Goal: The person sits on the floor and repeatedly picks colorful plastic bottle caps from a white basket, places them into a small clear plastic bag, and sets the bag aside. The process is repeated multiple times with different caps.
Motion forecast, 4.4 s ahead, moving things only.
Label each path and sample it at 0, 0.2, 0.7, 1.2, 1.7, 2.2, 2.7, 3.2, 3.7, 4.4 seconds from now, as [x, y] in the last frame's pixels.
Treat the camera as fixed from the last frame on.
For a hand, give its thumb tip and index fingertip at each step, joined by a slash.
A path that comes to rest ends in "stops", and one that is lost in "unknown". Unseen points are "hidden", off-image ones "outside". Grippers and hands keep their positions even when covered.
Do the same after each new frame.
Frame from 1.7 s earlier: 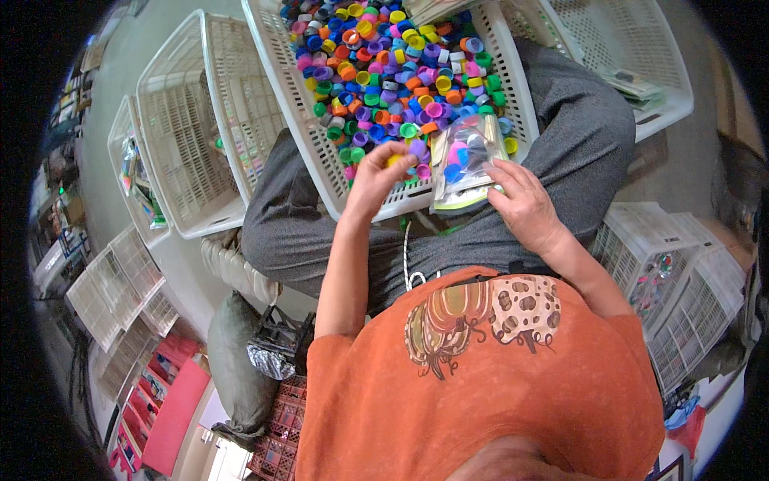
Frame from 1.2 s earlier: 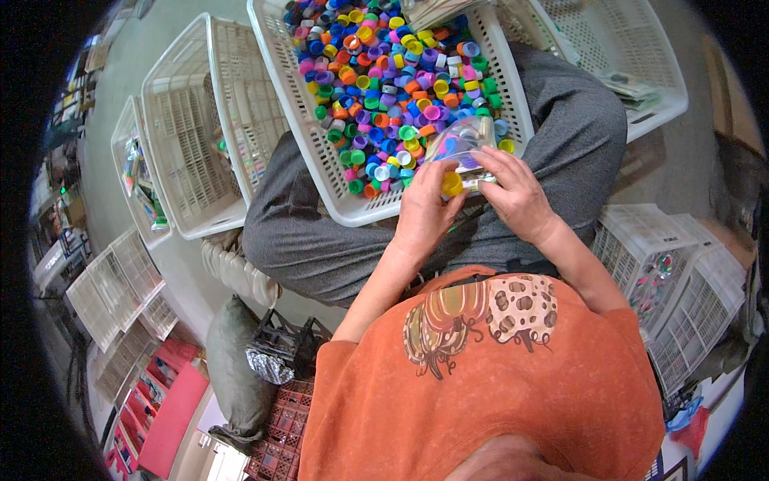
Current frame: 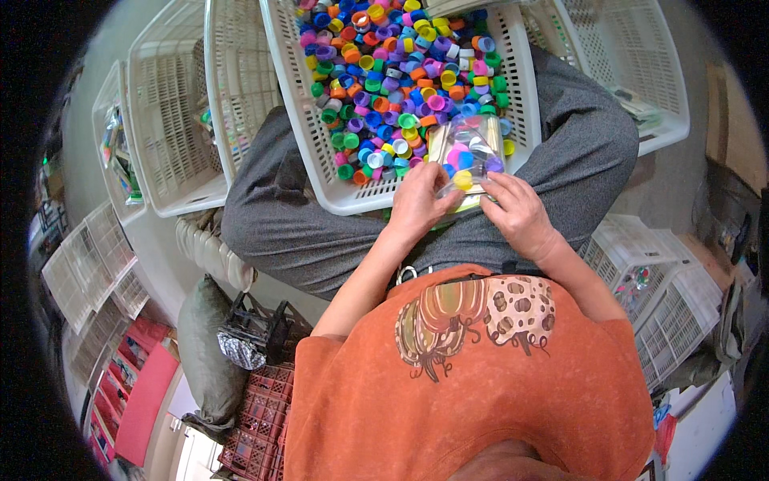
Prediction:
left hand: [460, 194]/[440, 180] [476, 177]/[456, 169] [448, 194]/[440, 188] [385, 158]/[381, 143] [370, 157]/[369, 143] [369, 156]/[368, 145] [409, 142]/[405, 133] [407, 142]/[400, 136] [388, 107]/[374, 104] [399, 111]/[384, 106]

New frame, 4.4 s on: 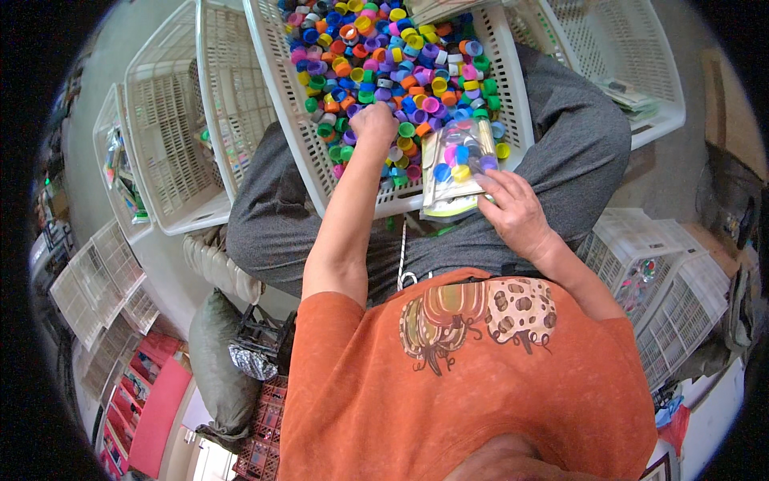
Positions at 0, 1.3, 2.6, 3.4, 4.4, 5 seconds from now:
clear zip bag with wooden pieces and caps: [458, 167] [444, 144] [417, 118] [466, 96] [456, 117] [467, 123]
left hand: [394, 119]/[379, 115] [432, 186]/[425, 147] [293, 204]/[329, 191] [428, 164]/[423, 156] [435, 187]/[426, 180] [419, 230]/[405, 228]
right hand: [489, 210]/[488, 201] [479, 173]/[476, 167] [475, 150]/[469, 141] [439, 144]/[450, 146] [444, 161]/[452, 165] [494, 140]/[497, 140]

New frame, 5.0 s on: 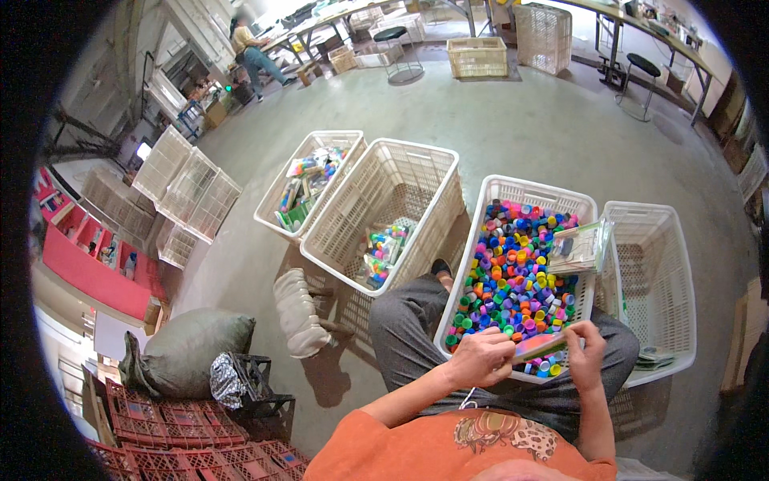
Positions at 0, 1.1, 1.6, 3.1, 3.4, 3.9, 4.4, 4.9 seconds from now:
clear zip bag with wooden pieces and caps: [541, 346] [511, 344] [519, 350] [386, 237] stops
clear zip bag with wooden pieces: [577, 248] [577, 248] [577, 248] [576, 247] [563, 290] [535, 349] [537, 355] [543, 344]
left hand: [509, 363]/[504, 357] [507, 347]/[502, 344] [478, 365]/[476, 361] [462, 310]/[468, 305] [519, 318]/[524, 301] [517, 345]/[516, 349] [517, 356]/[515, 355] [482, 328]/[473, 322]
right hand: [566, 331]/[567, 333] [549, 318]/[552, 319] [561, 318]/[560, 318] [592, 254]/[592, 256] [571, 298]/[569, 304] [531, 363]/[532, 371] [555, 365]/[553, 359] [555, 367]/[555, 360]

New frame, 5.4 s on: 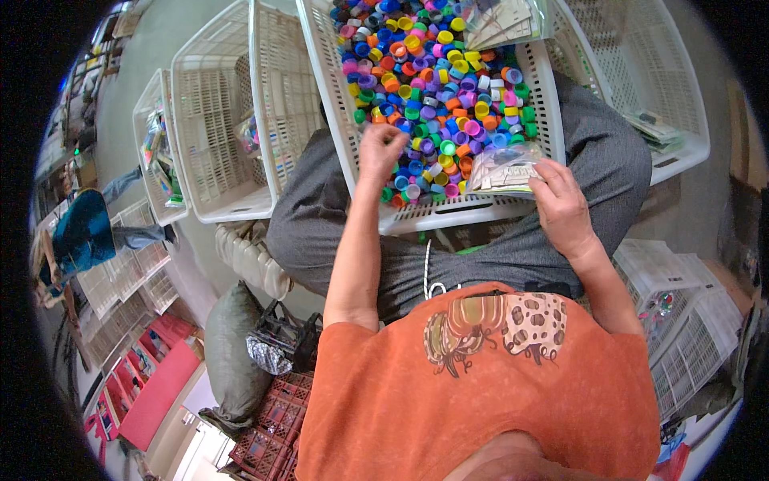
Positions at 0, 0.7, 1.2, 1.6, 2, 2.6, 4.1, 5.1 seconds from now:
clear zip bag with wooden pieces: [505, 171] [493, 178] [494, 175] [493, 181] [496, 179] [491, 175] [500, 185] [490, 175]
blue bottle cap: hidden hidden hidden hidden [497, 188] [496, 167] [497, 168] [491, 163]
green bottle cap: hidden hidden hidden hidden hidden [438, 154] [466, 190] [494, 168]
left hand: [406, 139]/[399, 136] [375, 134]/[377, 133] [385, 150]/[390, 147] [414, 163]/[405, 153] [494, 206]/[495, 190] [446, 150]/[440, 141] [479, 189]/[484, 166] [432, 145]/[432, 129]
right hand: [540, 193]/[536, 182] [534, 201]/[528, 190] [533, 193]/[527, 183] [525, 196]/[521, 188] [518, 199]/[515, 185] [522, 198]/[519, 187] [516, 194]/[515, 183] [515, 197]/[514, 187]

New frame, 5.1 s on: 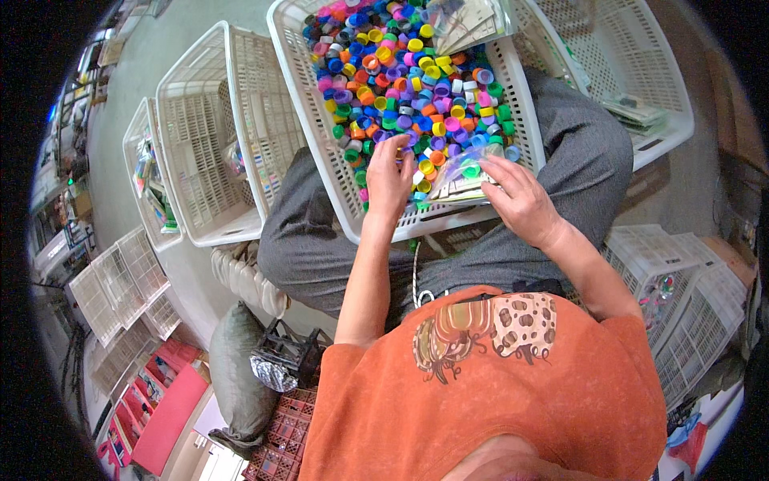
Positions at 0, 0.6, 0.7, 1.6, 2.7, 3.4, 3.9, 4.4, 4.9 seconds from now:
clear zip bag with wooden pieces: [464, 178] [464, 176] [466, 174] [462, 176] [466, 174] [464, 176] [466, 175] [471, 176] [480, 181]
white bottle cap: hidden hidden hidden hidden hidden hidden hidden [460, 185] [473, 177]
left hand: [409, 154]/[407, 138] [420, 120]/[405, 105] [435, 113]/[422, 96] [418, 145]/[407, 129] [474, 84]/[472, 80] [454, 109]/[465, 101] [440, 109]/[436, 105] [466, 188]/[465, 170] [487, 181]/[490, 161]

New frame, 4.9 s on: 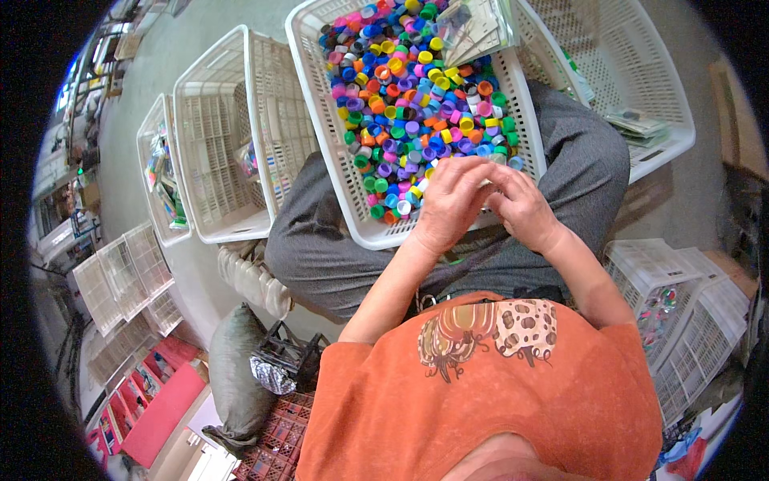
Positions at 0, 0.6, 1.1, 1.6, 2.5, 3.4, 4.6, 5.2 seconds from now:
clear zip bag with wooden pieces: [483, 186] [466, 184] [467, 184] [476, 177] [466, 185] stops
white bottle cap: [476, 182] [490, 175] [489, 175] hidden hidden [489, 175] stops
pink bottle cap: hidden hidden hidden hidden hidden [407, 134] [407, 116] hidden
left hand: [489, 186]/[492, 166] [395, 102]/[396, 91] [410, 100]/[409, 91] [459, 186]/[456, 173] [457, 149]/[455, 145] [398, 124]/[402, 123] [414, 119]/[406, 111] [392, 66]/[392, 58]
right hand: [493, 204]/[489, 189] [496, 211]/[493, 204] [497, 217]/[493, 207] [495, 203]/[497, 198] [493, 217]/[492, 209] stops

